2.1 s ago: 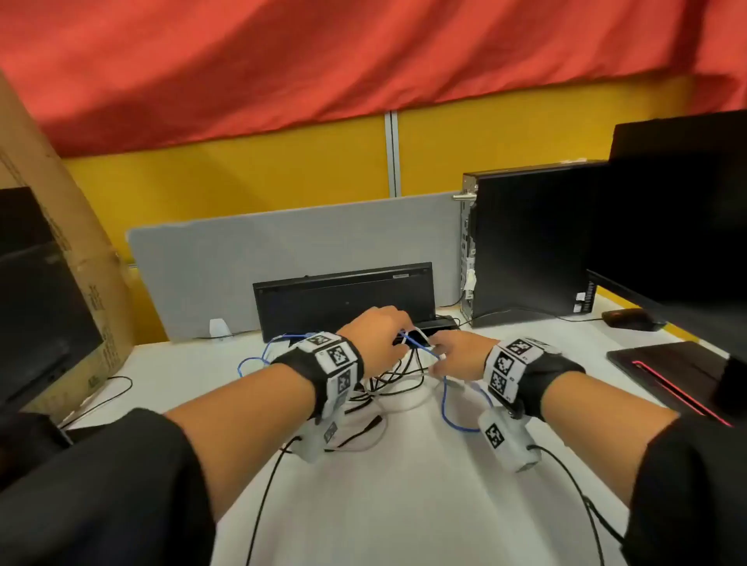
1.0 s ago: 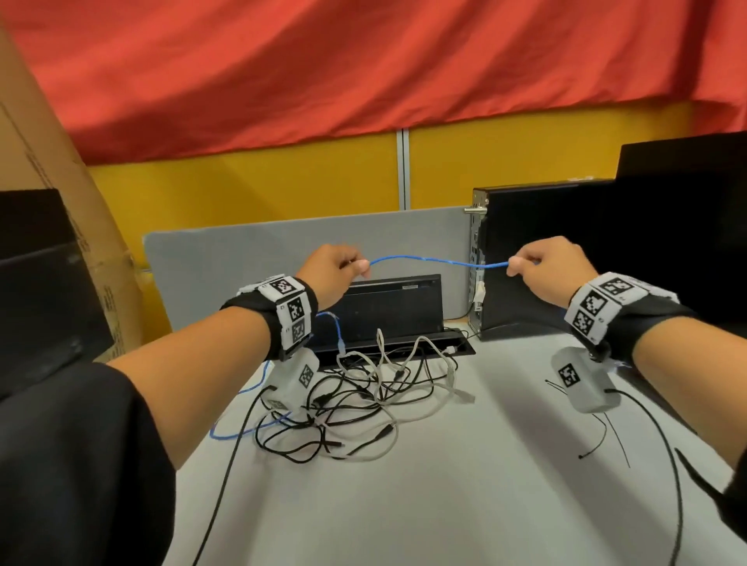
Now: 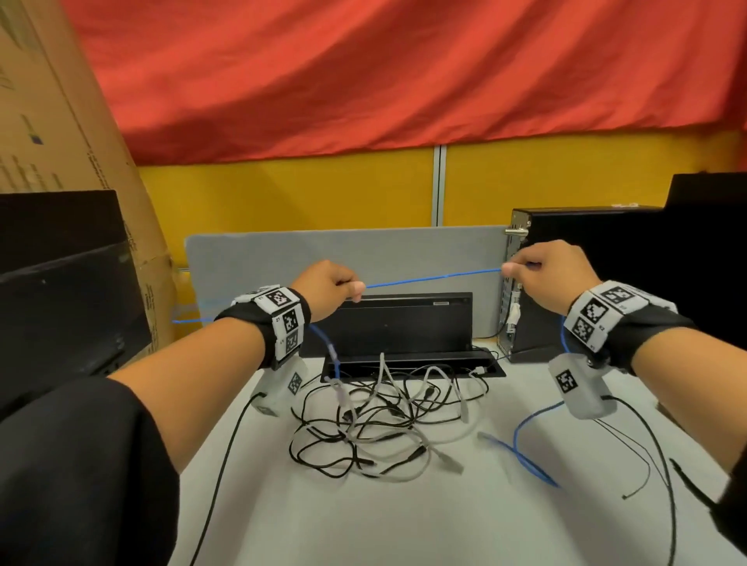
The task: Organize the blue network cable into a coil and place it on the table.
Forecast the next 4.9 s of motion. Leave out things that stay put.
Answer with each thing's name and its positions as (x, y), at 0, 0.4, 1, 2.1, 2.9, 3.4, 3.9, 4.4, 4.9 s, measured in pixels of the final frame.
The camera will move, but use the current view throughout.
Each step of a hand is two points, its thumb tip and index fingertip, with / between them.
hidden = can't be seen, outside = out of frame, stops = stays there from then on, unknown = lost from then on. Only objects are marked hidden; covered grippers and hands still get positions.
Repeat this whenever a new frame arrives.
blue network cable: (434, 278) (441, 309) (428, 287) (427, 300) (467, 360) (410, 373) (435, 336) (403, 350) (409, 352)
left hand: (361, 282)/(359, 301) (359, 289)/(355, 307) (390, 289)/(384, 307) (385, 304)/(378, 328) (368, 290)/(388, 283) (374, 325)/(377, 295) (429, 346)/(459, 356) (403, 317)/(419, 313) (408, 348)/(436, 343)
right hand: (503, 263)/(507, 274) (529, 309)/(528, 317) (457, 281)/(460, 294) (457, 303)/(459, 313) (506, 368)/(496, 384) (434, 387)/(453, 414) (451, 310)/(452, 332) (424, 382)/(430, 408) (421, 357)/(436, 373)

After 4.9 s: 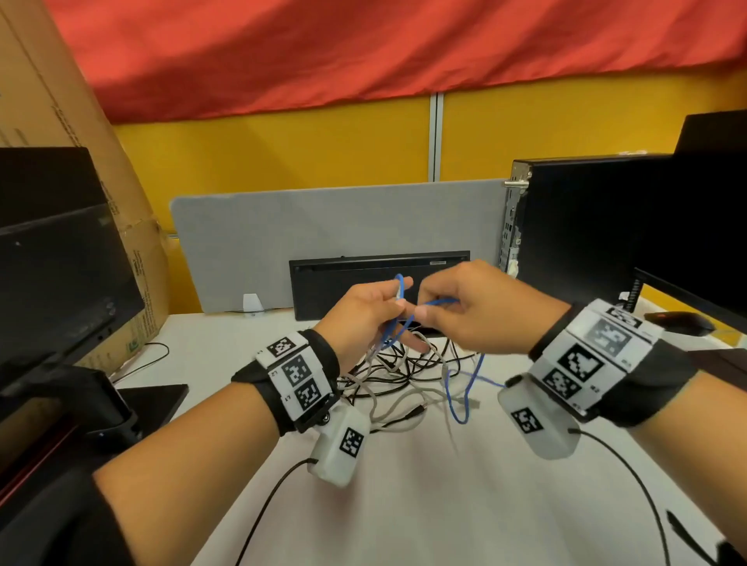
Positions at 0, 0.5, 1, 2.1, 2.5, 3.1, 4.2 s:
blue network cable: (402, 306) (406, 297) (381, 291) (406, 311) (403, 299) (390, 296) (413, 298)
left hand: (402, 302)/(430, 296) (412, 287)/(437, 287) (372, 258)/(383, 248) (404, 279)/(439, 292) (399, 271)/(423, 261) (386, 300)/(409, 270) (399, 265)/(434, 274)
right hand: (414, 309)/(430, 325) (427, 260)/(412, 268) (405, 336)/(406, 357) (432, 265)/(416, 264) (426, 318)/(411, 339) (400, 338)/(412, 364) (438, 291)/(421, 287)

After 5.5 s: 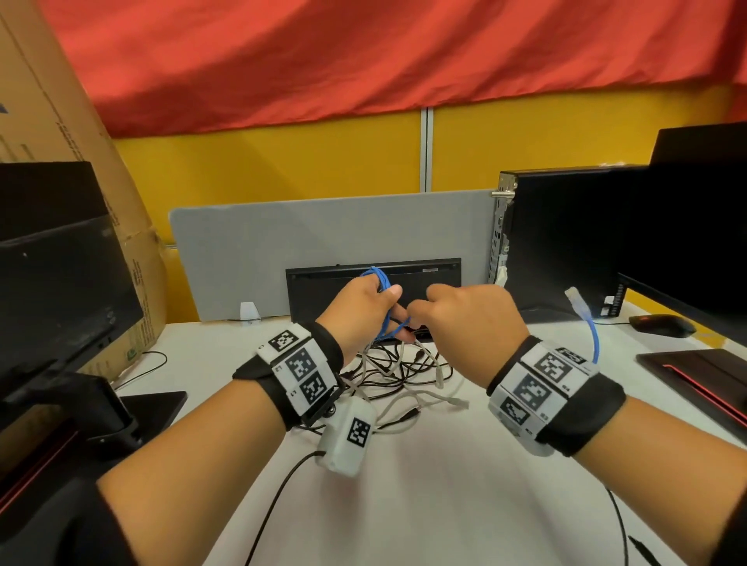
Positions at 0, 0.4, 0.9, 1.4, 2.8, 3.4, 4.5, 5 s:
blue network cable: (386, 306) (388, 320) (403, 325) (405, 312) (412, 342) (403, 332) (387, 337) (403, 327)
left hand: (397, 285)/(403, 297) (394, 284)/(410, 311) (395, 277)/(418, 298) (383, 275)/(402, 300) (415, 277)/(409, 313) (402, 275)/(387, 307) (384, 287)/(376, 319) (392, 278)/(386, 309)
right hand: (444, 344)/(429, 338) (424, 317)/(396, 305) (416, 283)/(386, 265) (402, 297)/(395, 247) (398, 299)/(382, 331) (397, 302)/(401, 320) (428, 290)/(421, 301) (417, 301)/(405, 302)

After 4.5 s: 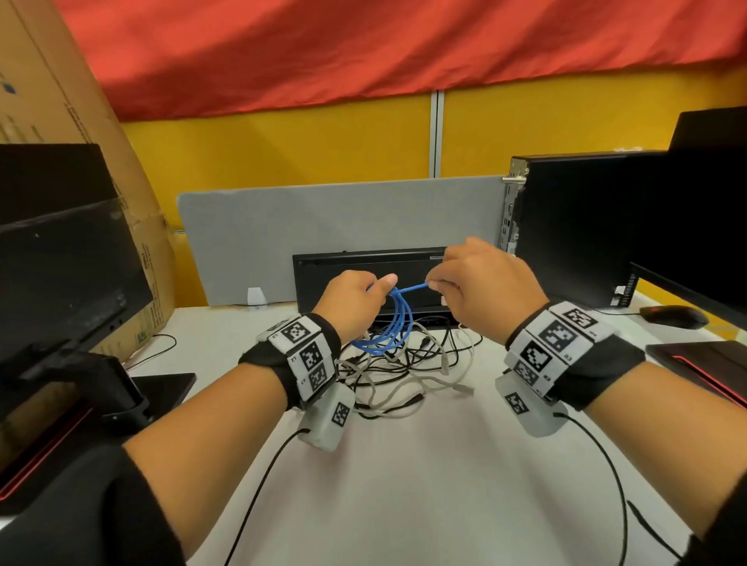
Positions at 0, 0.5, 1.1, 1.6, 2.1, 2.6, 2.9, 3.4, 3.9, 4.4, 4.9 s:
blue network cable: (393, 322) (410, 312) (413, 310) (408, 311) (406, 303) (392, 295) (395, 296) (403, 291) (406, 295) (417, 298) (402, 293)
left hand: (391, 271)/(382, 304) (400, 262)/(393, 293) (401, 266)/(400, 297) (398, 263)/(408, 297) (395, 256)/(391, 289) (369, 254)/(366, 284) (365, 252)/(369, 281) (367, 254)/(383, 281) (381, 275)/(395, 290) (397, 297)/(406, 306) (381, 290)/(388, 295)
right hand: (435, 275)/(429, 286) (424, 286)/(412, 287) (419, 318)/(408, 303) (396, 298)/(400, 309) (413, 283)/(401, 295) (427, 285)/(405, 292) (435, 292)/(433, 306) (426, 291)/(413, 290) (421, 298)/(415, 295) (431, 284)/(419, 269) (427, 305)/(444, 305)

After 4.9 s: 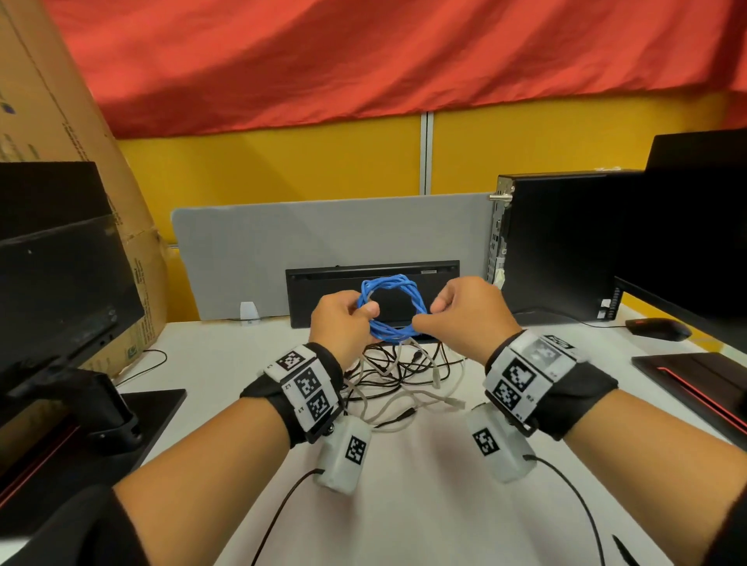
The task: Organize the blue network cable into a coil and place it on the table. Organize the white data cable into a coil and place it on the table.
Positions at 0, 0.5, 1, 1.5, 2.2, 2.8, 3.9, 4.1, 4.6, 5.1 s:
blue network cable: (392, 308) (382, 305) (378, 313) (400, 311) (404, 302) (402, 306) (386, 362) (396, 353) (372, 376) (271, 405)
left hand: (372, 305)/(379, 310) (361, 299)/(367, 307) (359, 311)/(364, 319) (386, 319)/(393, 326) (387, 305)/(391, 306) (390, 308)/(397, 316) (378, 310)/(387, 338) (378, 316)/(403, 330) (363, 332)/(366, 353) (267, 376)/(271, 390)
right hand: (416, 319)/(433, 319) (412, 313)/(406, 322) (420, 330)/(418, 332) (430, 320)/(436, 321) (432, 314)/(421, 307) (402, 320)/(408, 333) (382, 334)/(376, 329) (388, 323)/(387, 315) (374, 320)/(384, 346) (339, 357)/(341, 360)

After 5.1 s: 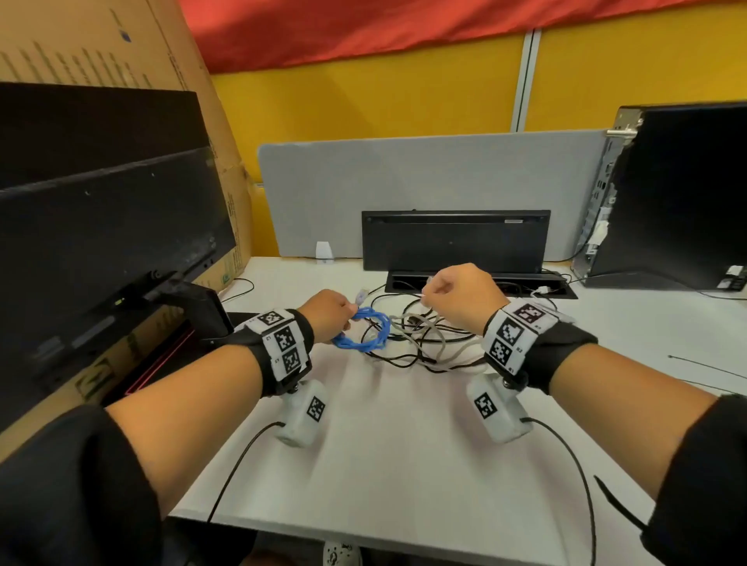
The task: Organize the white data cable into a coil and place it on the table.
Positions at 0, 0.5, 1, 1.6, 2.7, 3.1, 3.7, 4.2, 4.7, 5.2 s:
blue network cable: (363, 330) (331, 381) (343, 380) stops
white data cable: (434, 336) (429, 331) (432, 243) (556, 165) (580, 201) (561, 179) (560, 201) (560, 203) (601, 214) (558, 253)
left hand: (353, 307)/(355, 321) (325, 355)/(313, 365) (426, 248)/(422, 238) (468, 188)/(468, 213) (518, 182)/(509, 208) (467, 200)/(458, 222) (404, 222)/(392, 239) (384, 207)/(379, 221) (451, 181)/(469, 185) (451, 184)/(453, 145)
right hand: (424, 295)/(425, 299) (427, 316)/(426, 327) (443, 239)/(435, 251) (566, 183)/(558, 195) (513, 192)/(499, 193) (571, 194)/(570, 199) (642, 214)/(638, 225) (625, 230)/(621, 243) (637, 281)/(619, 293) (536, 319)/(565, 344)

